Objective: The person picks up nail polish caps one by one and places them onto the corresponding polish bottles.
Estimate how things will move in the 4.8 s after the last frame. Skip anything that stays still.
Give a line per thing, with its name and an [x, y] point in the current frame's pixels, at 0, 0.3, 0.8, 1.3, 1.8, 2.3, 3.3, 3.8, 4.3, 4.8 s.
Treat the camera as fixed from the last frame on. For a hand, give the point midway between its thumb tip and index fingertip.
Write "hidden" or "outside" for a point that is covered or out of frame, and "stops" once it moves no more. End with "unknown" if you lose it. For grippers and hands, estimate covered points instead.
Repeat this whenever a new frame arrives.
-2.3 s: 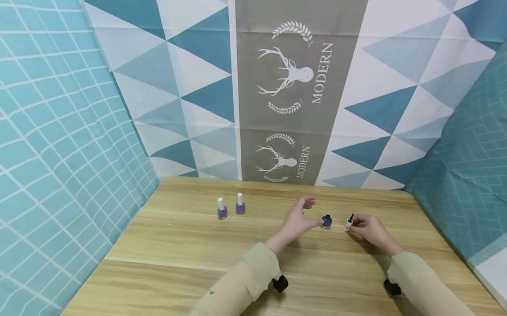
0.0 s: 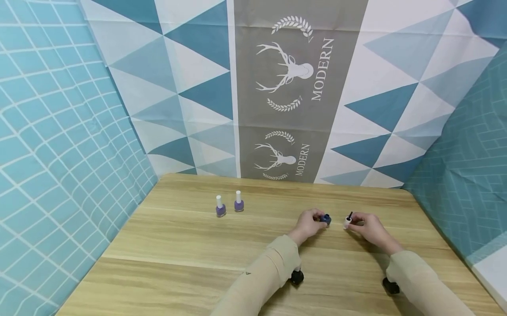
dark blue nail polish bottle: [326, 220] [326, 221] [323, 220] [317, 215] [314, 214] [305, 213] [283, 218] [275, 225] [278, 229] [281, 233]
white nail polish cap with brush: [347, 223] [347, 222] [348, 221] [349, 213] [351, 205] [353, 198] [347, 196] [332, 204] [315, 214] [312, 219]
left hand: [323, 222] [325, 222] [321, 222] [316, 218] [312, 217] [303, 215] [279, 217] [272, 226] [274, 231] [278, 234]
right hand: [344, 227] [344, 226] [345, 224] [345, 220] [347, 212] [350, 204] [342, 201] [329, 210] [312, 217] [308, 222]

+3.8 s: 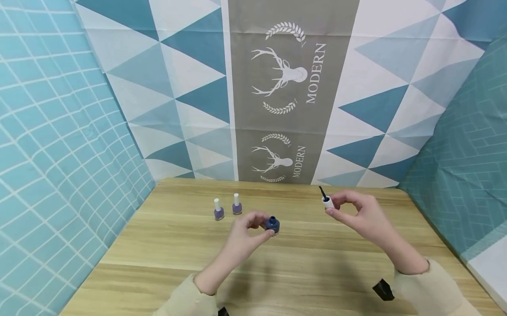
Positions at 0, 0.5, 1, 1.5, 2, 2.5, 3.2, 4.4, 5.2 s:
dark blue nail polish bottle: [273, 226] [275, 230] [279, 233] [281, 235] [281, 236] [282, 236] [284, 240] [288, 242] [291, 239]
white nail polish cap with brush: [328, 204] [312, 214] [308, 219] [311, 219] [310, 220] [310, 221] [306, 224] [298, 229] [298, 223]
left hand: [269, 227] [272, 231] [276, 235] [278, 237] [279, 238] [280, 239] [282, 241] [287, 242] [290, 239]
right hand: [325, 210] [308, 217] [304, 222] [305, 222] [304, 224] [303, 225] [300, 227] [292, 233] [295, 229]

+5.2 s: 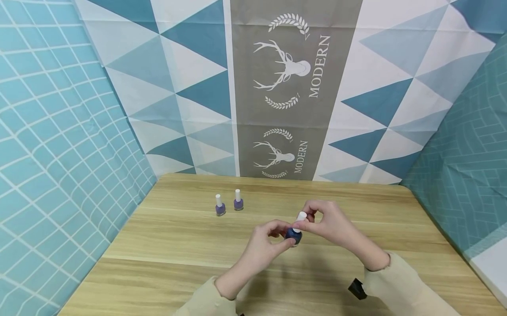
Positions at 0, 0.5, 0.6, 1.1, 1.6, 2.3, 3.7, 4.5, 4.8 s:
right hand: [297, 227] [289, 224] [287, 219] [293, 217] [294, 219] [294, 217] [294, 217] [291, 217] [290, 219]

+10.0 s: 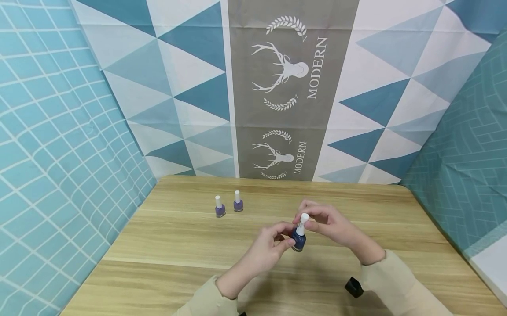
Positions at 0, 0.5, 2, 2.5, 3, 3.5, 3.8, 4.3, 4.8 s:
dark blue nail polish bottle: [298, 241] [297, 239] [296, 232] [301, 249] [300, 242] [298, 235] [297, 235] [297, 234] [277, 222]
white nail polish cap with brush: [303, 223] [302, 221] [300, 216] [305, 228] [304, 221] [302, 219] [301, 220] [300, 220] [278, 208]
left hand: [295, 237] [294, 236] [294, 231] [297, 243] [299, 240] [297, 234] [297, 235] [295, 234] [275, 222]
right hand: [295, 227] [294, 225] [292, 216] [298, 232] [297, 225] [294, 220] [293, 222] [291, 220] [304, 210]

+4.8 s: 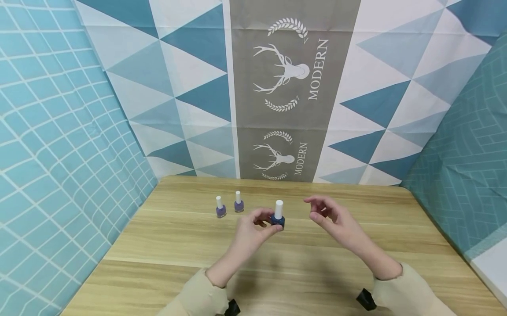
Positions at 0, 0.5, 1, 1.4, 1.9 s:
dark blue nail polish bottle: [277, 222] [259, 212] [250, 212] [247, 215] [244, 218]
white nail polish cap with brush: [279, 209] [257, 203] [249, 203] [245, 206] [244, 209]
left hand: [276, 222] [256, 212] [247, 212] [242, 214] [240, 218]
right hand: [304, 210] [320, 209] [325, 212] [326, 216] [327, 220]

